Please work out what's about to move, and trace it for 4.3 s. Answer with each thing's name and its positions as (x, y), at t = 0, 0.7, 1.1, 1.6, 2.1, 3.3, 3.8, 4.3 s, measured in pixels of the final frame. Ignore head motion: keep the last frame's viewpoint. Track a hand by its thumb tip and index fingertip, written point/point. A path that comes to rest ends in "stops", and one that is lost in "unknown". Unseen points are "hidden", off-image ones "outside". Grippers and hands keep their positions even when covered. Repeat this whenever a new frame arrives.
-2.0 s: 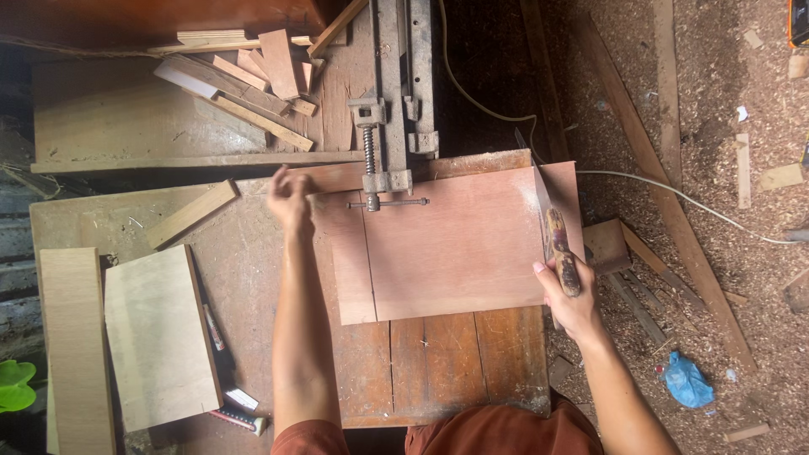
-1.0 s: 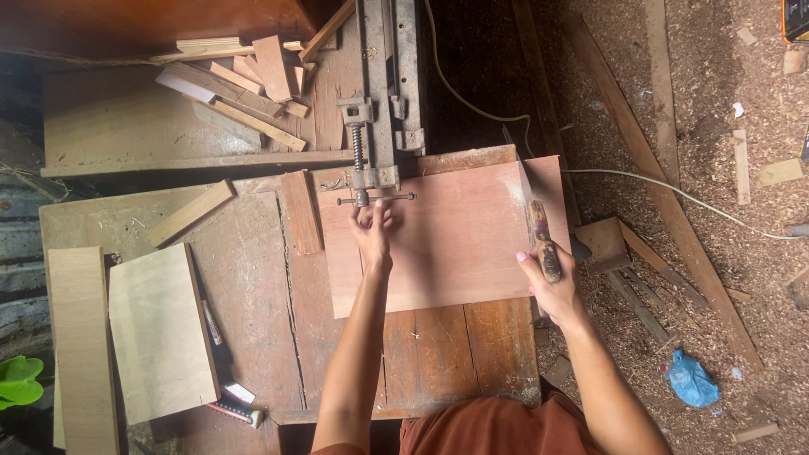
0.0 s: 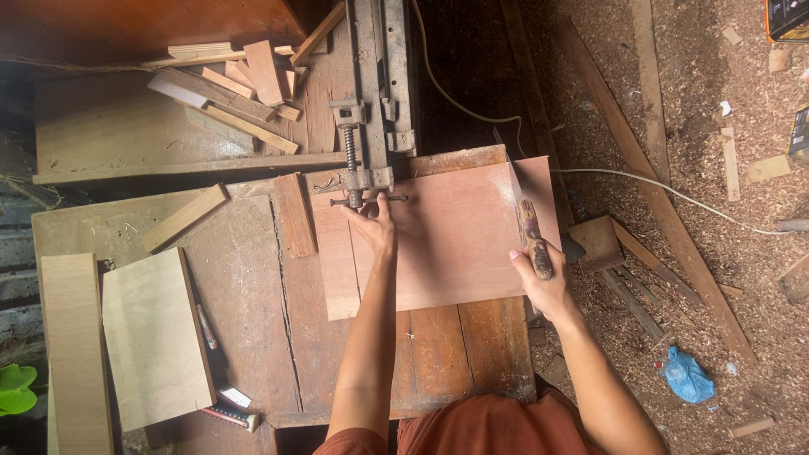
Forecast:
left hand: (381, 192)/(340, 196) (370, 192)/(342, 181) (364, 187)/(333, 176) (360, 194)/(354, 190) (360, 194)/(350, 192) (358, 180)/(334, 172) (333, 187)/(343, 180) (358, 213)/(329, 202)

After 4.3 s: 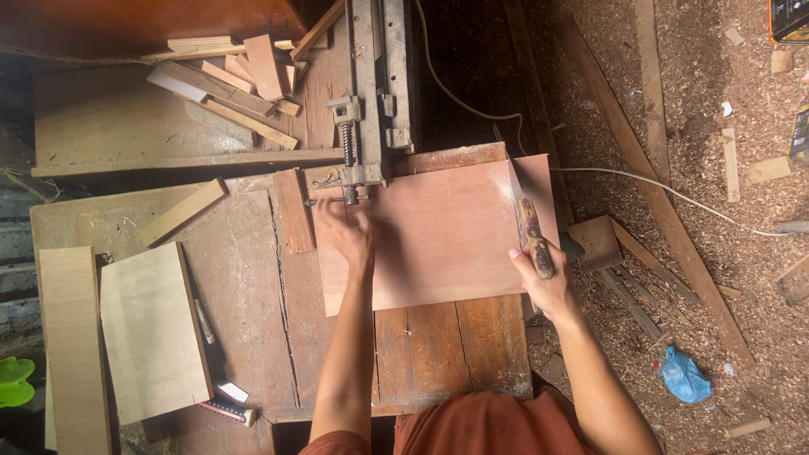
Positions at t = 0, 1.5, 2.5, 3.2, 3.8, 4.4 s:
left hand: (355, 208)/(326, 197) (315, 195)/(319, 200) (366, 194)/(364, 194) (338, 184)/(338, 189) (360, 194)/(341, 185) (338, 172)/(352, 196)

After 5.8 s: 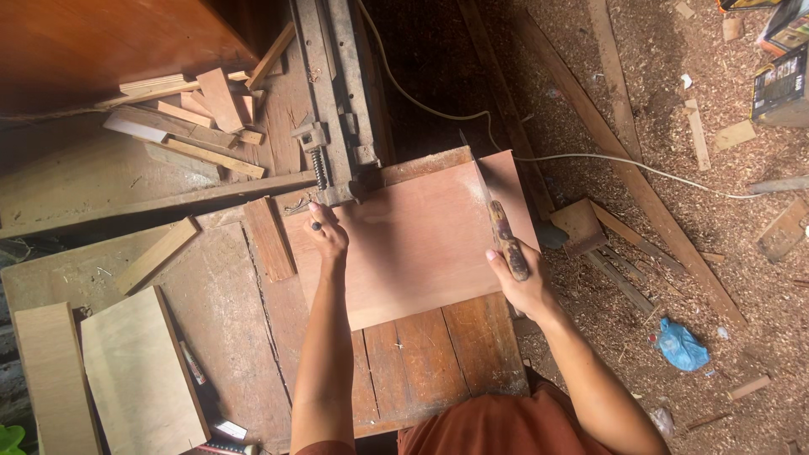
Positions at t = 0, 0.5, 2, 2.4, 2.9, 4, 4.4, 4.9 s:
hand saw with wooden handle: (494, 207) (498, 202) (493, 207) (509, 237) (489, 197) (506, 241) (483, 188) (486, 178)
left hand: (310, 205)/(332, 226) (309, 203)/(331, 223) (447, 229)/(436, 203) (446, 227)/(435, 201) (456, 227)/(433, 200) stops
right hand: (492, 255)/(501, 270) (497, 248)/(501, 258) (489, 256)/(492, 263) (518, 289)/(521, 301) (483, 241)/(488, 247) (508, 291)/(506, 299) (477, 229)/(485, 246) (484, 216)/(494, 235)

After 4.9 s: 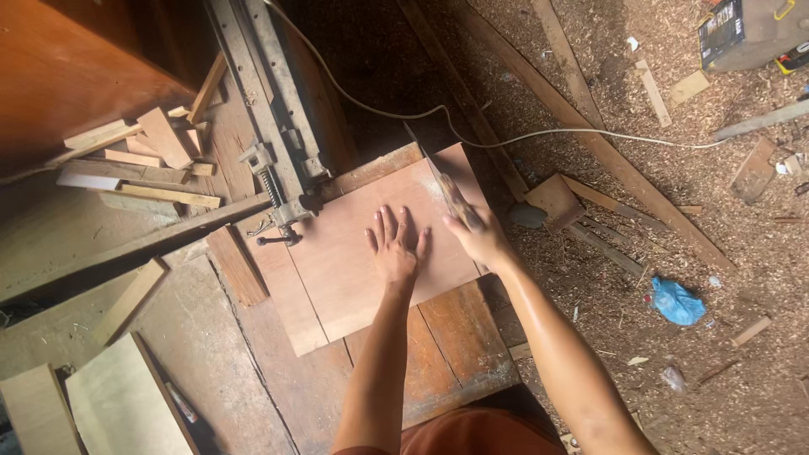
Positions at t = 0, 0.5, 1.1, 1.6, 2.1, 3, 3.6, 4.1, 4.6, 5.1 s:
hand saw with wooden handle: (442, 181) (480, 257) (470, 239) (438, 175) (470, 231) (450, 185) (476, 261) (447, 213) (442, 194) (473, 269)
right hand: (446, 219)/(458, 235) (487, 316)/(492, 311) (470, 298)/(477, 310) (436, 205)/(447, 213) (475, 283)/(494, 299) (454, 224)/(467, 240) (475, 324)/(489, 336) (444, 257)/(458, 271) (447, 234)/(451, 236) (478, 331)/(486, 344)

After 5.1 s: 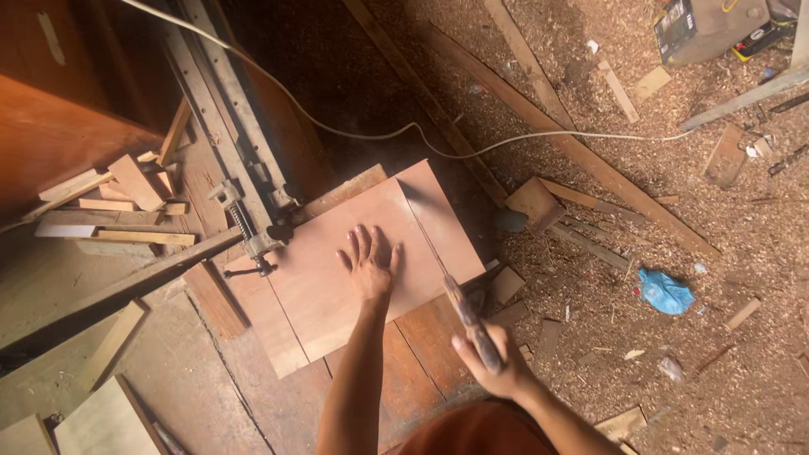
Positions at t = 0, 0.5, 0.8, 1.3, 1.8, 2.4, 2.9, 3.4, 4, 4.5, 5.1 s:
hand saw with wooden handle: (447, 279) (407, 202) (447, 270) (399, 192) (402, 205) (415, 213) (429, 260) (393, 187) (395, 183) (447, 257) (449, 273)
right hand: (456, 341)/(466, 353) (404, 242)/(418, 248) (453, 329)/(468, 343) (401, 235)/(412, 237) (402, 252)/(413, 255) (422, 257)/(438, 266) (436, 319)/(449, 331) (394, 227)/(409, 231) (399, 216)/(410, 225) (458, 311)/(477, 327) (460, 335)/(481, 350)

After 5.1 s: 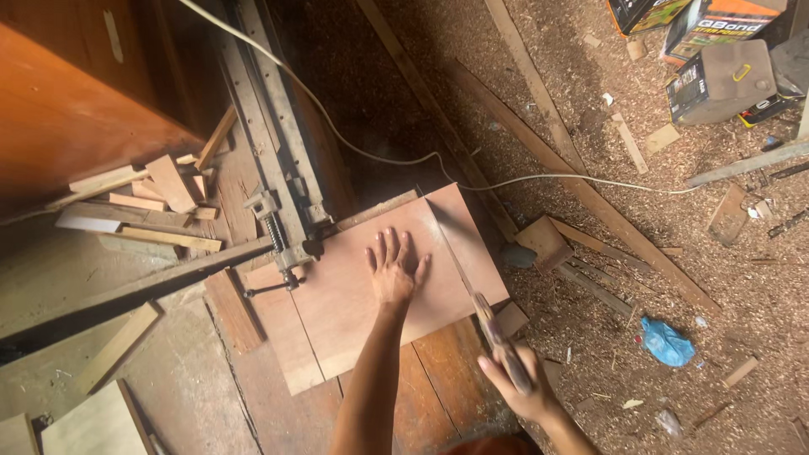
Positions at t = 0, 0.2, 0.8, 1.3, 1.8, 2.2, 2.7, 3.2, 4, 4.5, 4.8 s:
hand saw with wooden handle: (477, 297) (462, 262) (480, 312) (445, 243) (437, 227) (477, 307) (438, 217) (463, 262) (459, 245) (473, 307) (449, 242)
left hand: (427, 258)/(403, 232) (427, 259)/(403, 232) (426, 257)/(402, 231) (425, 259)/(403, 231) (425, 260)/(401, 231) (428, 258)/(403, 229) (428, 260)/(405, 232) (429, 257)/(405, 228) (429, 258)/(412, 228) (430, 259)/(421, 231) (429, 261)/(422, 231)
right hand: (486, 360)/(505, 376) (468, 310)/(482, 326) (487, 371)/(502, 391) (441, 284)/(449, 294) (439, 269)/(451, 281) (482, 361)/(499, 378) (432, 251)/(440, 261) (465, 312)/(481, 327) (461, 291)/(474, 305) (473, 374)/(491, 392) (448, 283)/(457, 295)

